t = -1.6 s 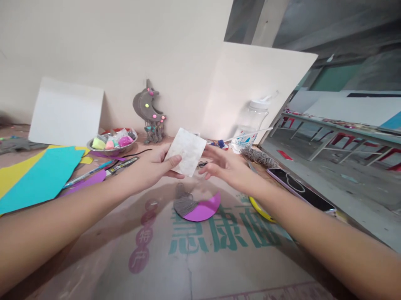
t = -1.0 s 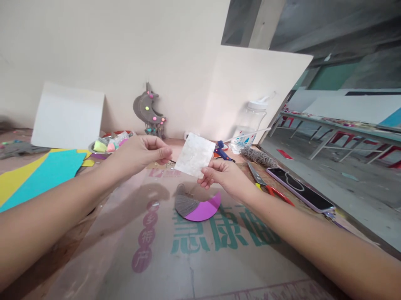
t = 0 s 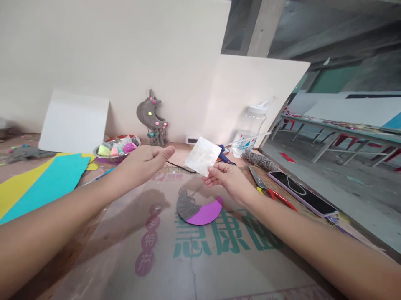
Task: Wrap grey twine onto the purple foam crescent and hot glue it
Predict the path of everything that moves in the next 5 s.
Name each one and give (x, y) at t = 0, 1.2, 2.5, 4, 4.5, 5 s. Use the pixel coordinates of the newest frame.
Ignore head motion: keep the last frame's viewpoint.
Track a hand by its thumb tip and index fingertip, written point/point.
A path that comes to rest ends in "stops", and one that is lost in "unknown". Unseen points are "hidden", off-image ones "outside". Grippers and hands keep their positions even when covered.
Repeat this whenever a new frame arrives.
white paper square: (203, 157) (188, 155) (187, 157) (190, 163) (205, 149) (209, 157)
left hand: (174, 149)/(155, 166) (181, 157)/(181, 164) (179, 157)/(180, 162) (181, 161)/(180, 170) (191, 151)/(187, 161) (198, 160)/(191, 170)
right hand: (206, 168)/(207, 175) (232, 140)/(229, 147) (247, 145)/(240, 143) (289, 107)/(283, 119) (215, 156)/(219, 160) (206, 170)/(206, 170)

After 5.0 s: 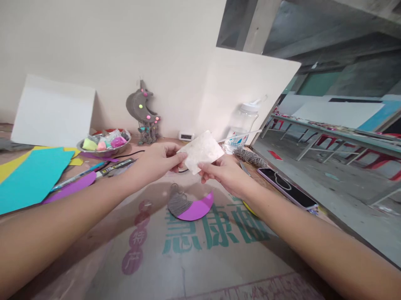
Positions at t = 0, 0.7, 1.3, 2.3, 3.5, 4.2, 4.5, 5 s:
white paper square: (201, 152) (170, 156) stops
purple foam crescent with grey twine: (189, 208) (189, 208) (189, 208) (189, 208) (189, 207) (190, 209) (181, 203) (183, 196)
blue hot glue gun: (209, 150) (209, 150) (209, 150) (209, 150) (209, 150) (209, 150) (209, 150) (211, 141)
left hand: (189, 155)/(182, 165) (164, 153)/(163, 148) (204, 172)/(202, 176) (188, 178)/(189, 182) (180, 193)/(178, 186) (180, 200)/(175, 190) (173, 189)/(174, 178) (171, 188)/(175, 177)
right hand: (198, 165)/(198, 166) (228, 139)/(226, 139) (207, 160)/(202, 154) (195, 180)/(185, 163) (261, 190)/(265, 203) (254, 148)/(257, 156) (219, 156)/(222, 150) (209, 148)/(210, 149)

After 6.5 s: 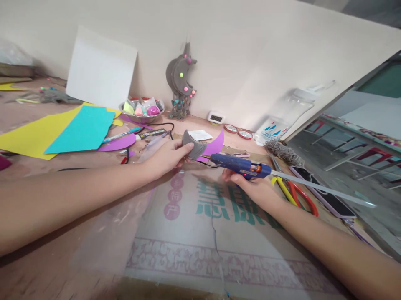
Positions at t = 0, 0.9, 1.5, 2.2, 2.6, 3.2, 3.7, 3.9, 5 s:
blue hot glue gun: (241, 166) (232, 170) (232, 170) (234, 165) (234, 166) (233, 167) (234, 166) (234, 165) hidden
right hand: (228, 172)/(226, 178) (221, 175)/(225, 177) (220, 175)/(225, 178) (224, 169)/(227, 177) unknown

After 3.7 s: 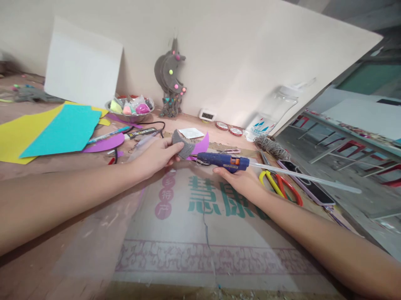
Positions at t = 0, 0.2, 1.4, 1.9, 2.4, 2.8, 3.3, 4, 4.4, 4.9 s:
purple foam crescent with grey twine: (192, 148) (192, 148) (193, 151) (192, 151) (193, 153) (195, 152) (198, 155) (199, 154) (199, 148) (207, 148)
blue hot glue gun: (224, 162) (224, 161) hidden hidden (228, 154) (240, 145) (228, 113) (223, 118) (224, 127) (229, 127)

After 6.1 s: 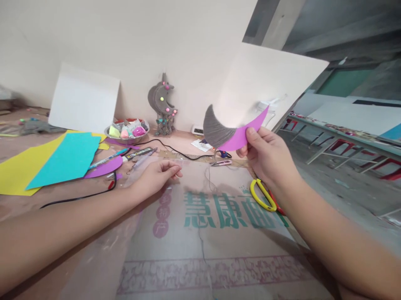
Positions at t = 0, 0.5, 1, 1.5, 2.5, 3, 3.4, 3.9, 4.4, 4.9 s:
purple foam crescent with grey twine: (233, 137) (202, 167) (186, 161) (195, 186) (195, 191) (196, 191) (189, 184) (190, 187) (193, 190) (193, 184)
left hand: (181, 167)/(179, 173) (183, 168)/(183, 176) (179, 162)/(174, 171) (185, 182)/(190, 185) (191, 202)/(186, 188) (189, 187)/(189, 181) (185, 172)/(184, 180) (185, 172)/(185, 179) (187, 174)/(184, 185) (184, 169)/(183, 179)
right hand: (248, 129)/(243, 139) (212, 159)/(214, 166) (193, 189)/(186, 180) (199, 178)/(203, 183) (207, 184)/(197, 178) (203, 186)/(202, 190) (199, 181)/(198, 184) (200, 181)/(202, 183) (207, 171)/(207, 174) (203, 170)/(196, 167)

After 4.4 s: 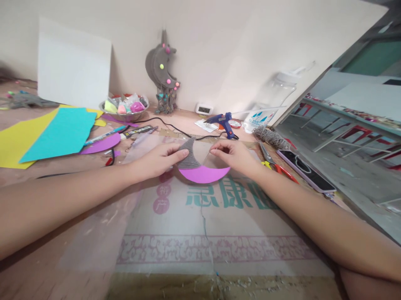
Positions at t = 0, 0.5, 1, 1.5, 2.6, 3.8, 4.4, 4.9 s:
left hand: (190, 151)/(188, 163) (188, 146)/(186, 158) (190, 149)/(184, 161) (191, 151)/(183, 165) (194, 160)/(188, 165) (191, 159)/(183, 166) (191, 160)/(178, 167) (191, 160)/(179, 168)
right hand: (212, 151)/(212, 154) (209, 148)/(200, 144) (201, 158)/(198, 156) (199, 161)/(199, 163) (202, 156)/(201, 160) (196, 166)/(209, 172) stops

